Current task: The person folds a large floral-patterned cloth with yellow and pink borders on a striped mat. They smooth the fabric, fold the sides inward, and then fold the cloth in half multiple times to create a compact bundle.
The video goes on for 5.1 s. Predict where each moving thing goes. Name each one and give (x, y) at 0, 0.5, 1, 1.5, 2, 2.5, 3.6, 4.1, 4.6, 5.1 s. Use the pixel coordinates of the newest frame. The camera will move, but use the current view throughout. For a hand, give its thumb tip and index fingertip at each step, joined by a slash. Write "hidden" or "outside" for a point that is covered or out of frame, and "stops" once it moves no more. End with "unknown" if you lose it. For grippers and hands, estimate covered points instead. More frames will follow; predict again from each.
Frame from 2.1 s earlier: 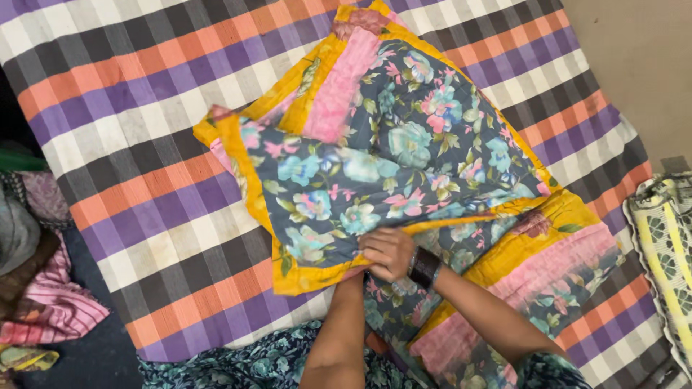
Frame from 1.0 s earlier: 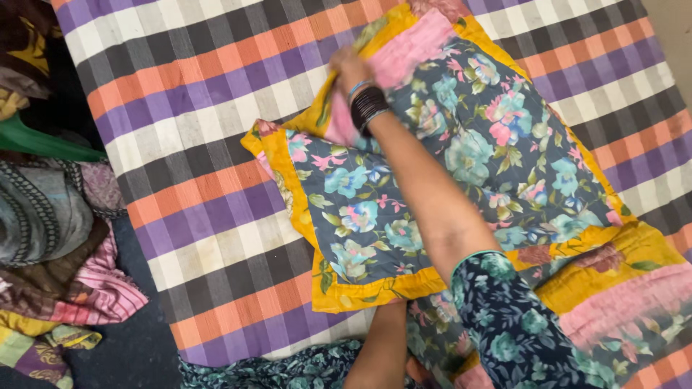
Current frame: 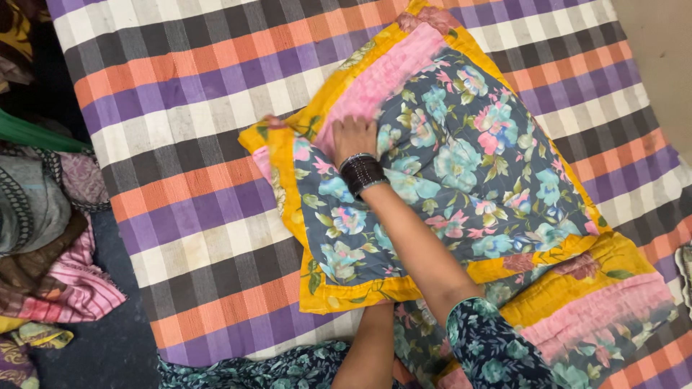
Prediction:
floral cloth with yellow and pink borders: (454, 211) (453, 208) (446, 207) (455, 209) (468, 205) (461, 204) (460, 207) (444, 200) (447, 207) (453, 210)
right hand: (332, 147)/(332, 125) (332, 133)/(326, 120) (488, 88)/(510, 82) (454, 146)/(461, 124) (420, 195)/(415, 189) (382, 220)/(381, 183) (310, 140)/(297, 108) (266, 106)/(263, 87) (374, 164)/(375, 173) (348, 183)/(347, 172)

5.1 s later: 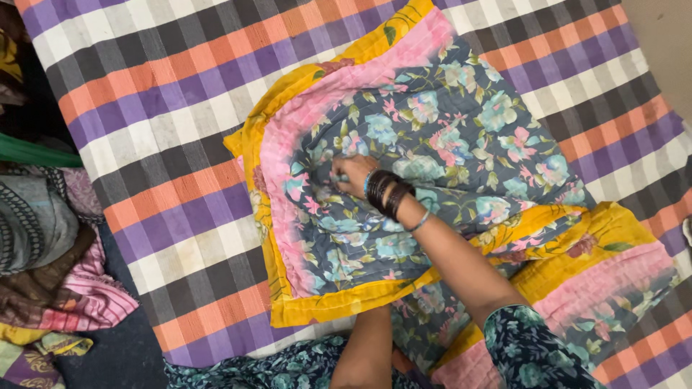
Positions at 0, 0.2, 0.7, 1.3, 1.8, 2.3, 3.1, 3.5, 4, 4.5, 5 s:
floral cloth with yellow and pink borders: (446, 200) (448, 205) (428, 210) (438, 213) (454, 208) (459, 202) (450, 223) (470, 228) (461, 220) (458, 209) (470, 214)
right hand: (338, 183)/(337, 172) (342, 174)/(338, 172) (489, 252)/(516, 243) (465, 240)/(496, 233) (487, 241)/(518, 232) (485, 236)/(517, 227) (483, 249)/(517, 243) (498, 254)/(536, 248) (559, 232)/(556, 224) (593, 212)/(597, 201) (638, 213)/(654, 204)

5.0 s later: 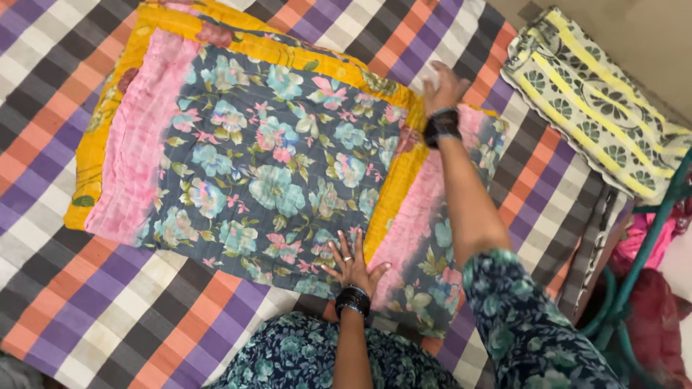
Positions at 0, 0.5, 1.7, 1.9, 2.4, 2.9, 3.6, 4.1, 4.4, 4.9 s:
floral cloth with yellow and pink borders: (283, 168) (287, 186) (327, 212) (334, 210) (385, 227) (374, 223) (370, 213) (374, 216) (377, 211) (374, 232)
left hand: (392, 265)/(358, 229) (381, 283)/(349, 244) (431, 331)/(449, 317) (435, 329)/(443, 314) (500, 366)/(521, 347) (404, 322)/(410, 302) (306, 235)/(286, 216) (255, 220)/(191, 188) (204, 242)/(182, 239) (265, 260)/(261, 248)
right hand: (429, 83)/(435, 68) (472, 221)/(467, 214) (514, 257)/(507, 255) (511, 251)/(506, 245) (580, 245)/(619, 227) (476, 264)/(507, 249) (356, 247)/(391, 219) (367, 250)/(383, 222) (371, 246)/(387, 220) (314, 245)/(303, 229)

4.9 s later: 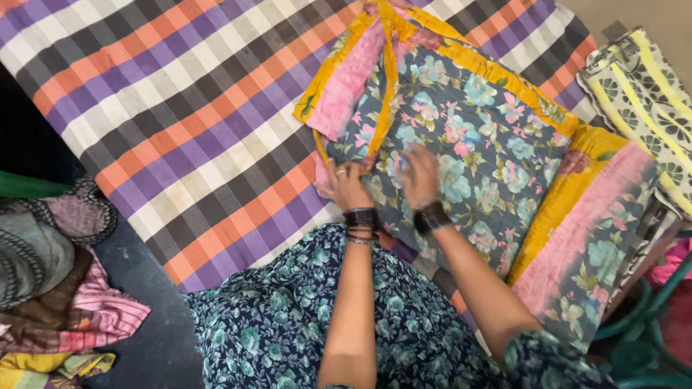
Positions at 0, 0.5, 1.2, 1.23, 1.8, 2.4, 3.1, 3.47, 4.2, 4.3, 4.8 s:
floral cloth with yellow and pink borders: (470, 168) (467, 156) (458, 162) (459, 162) (452, 147) (445, 144) (440, 153) (440, 141) (434, 142) (435, 147) (435, 158)
left hand: (359, 180)/(359, 168) (339, 180)/(336, 170) (348, 163)/(324, 161) (351, 164)/(325, 161) (298, 149)/(296, 149) (290, 128)/(285, 134) (271, 146)/(272, 151) (275, 148)/(275, 156) (278, 145)/(272, 146) (276, 145)/(270, 148) (266, 157)/(248, 160)
right hand: (409, 173)/(406, 154) (324, 143)/(326, 131) (351, 127)/(347, 114) (362, 129)/(364, 112) (366, 131)/(387, 108) (364, 128)/(384, 105) (379, 51)/(385, 32) (391, 9)/outside (440, 93)/(460, 74) (440, 93)/(459, 75) (425, 171)/(444, 148)

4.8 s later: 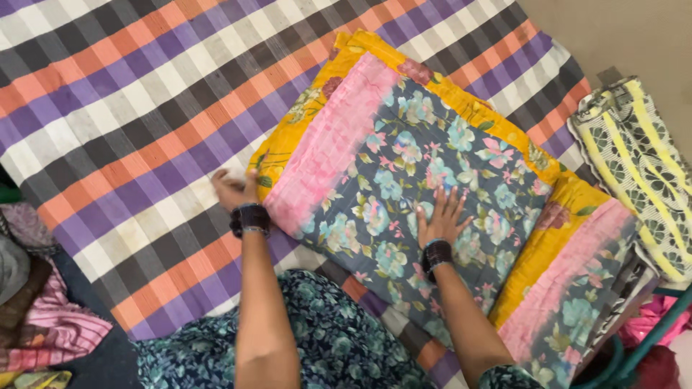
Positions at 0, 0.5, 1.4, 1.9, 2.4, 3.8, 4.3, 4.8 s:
floral cloth with yellow and pink borders: (432, 200) (445, 205) (523, 265) (548, 293) (549, 287) (563, 291) (540, 283) (534, 275)
left hand: (254, 178)/(234, 180) (246, 193)/(250, 195) (460, 223)/(472, 218) (498, 364)/(503, 346) (488, 346)/(477, 323) (474, 322)/(487, 298) (490, 349)/(480, 312) (453, 325)/(460, 303)
right hand: (420, 210)/(443, 188) (430, 209)/(452, 188) (485, 225)/(483, 209) (540, 279)/(550, 273) (535, 222)/(544, 217) (534, 193)/(532, 187) (531, 246)/(541, 249) (527, 248)/(534, 244)

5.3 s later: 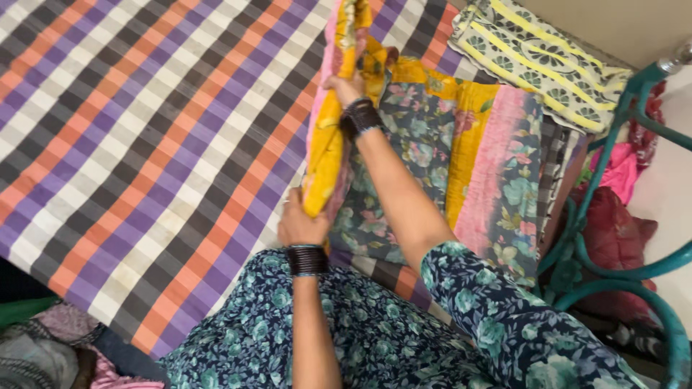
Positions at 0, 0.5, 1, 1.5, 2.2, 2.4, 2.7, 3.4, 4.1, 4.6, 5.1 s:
floral cloth with yellow and pink borders: (422, 162) (368, 151) (350, 161) (337, 167) (337, 167) (337, 167) (327, 167) (321, 181) (319, 180) (332, 175) (338, 182)
left hand: (323, 209)/(302, 194) (234, 192)/(211, 179) (305, 218)/(281, 191) (296, 215)/(276, 179) (305, 208)/(268, 174) (302, 211)/(268, 180) (193, 221)/(171, 212) (178, 232)/(181, 224) (193, 235)/(182, 243) stops
right hand: (328, 83)/(337, 70) (248, 77)/(256, 49) (319, 120)/(323, 97) (348, 136)/(372, 108) (294, 151)/(293, 123) (255, 170)/(257, 134) (252, 171)/(254, 133) (196, 234)/(176, 229) (205, 181)/(197, 165) (219, 159)/(209, 149) (223, 146)/(228, 146)

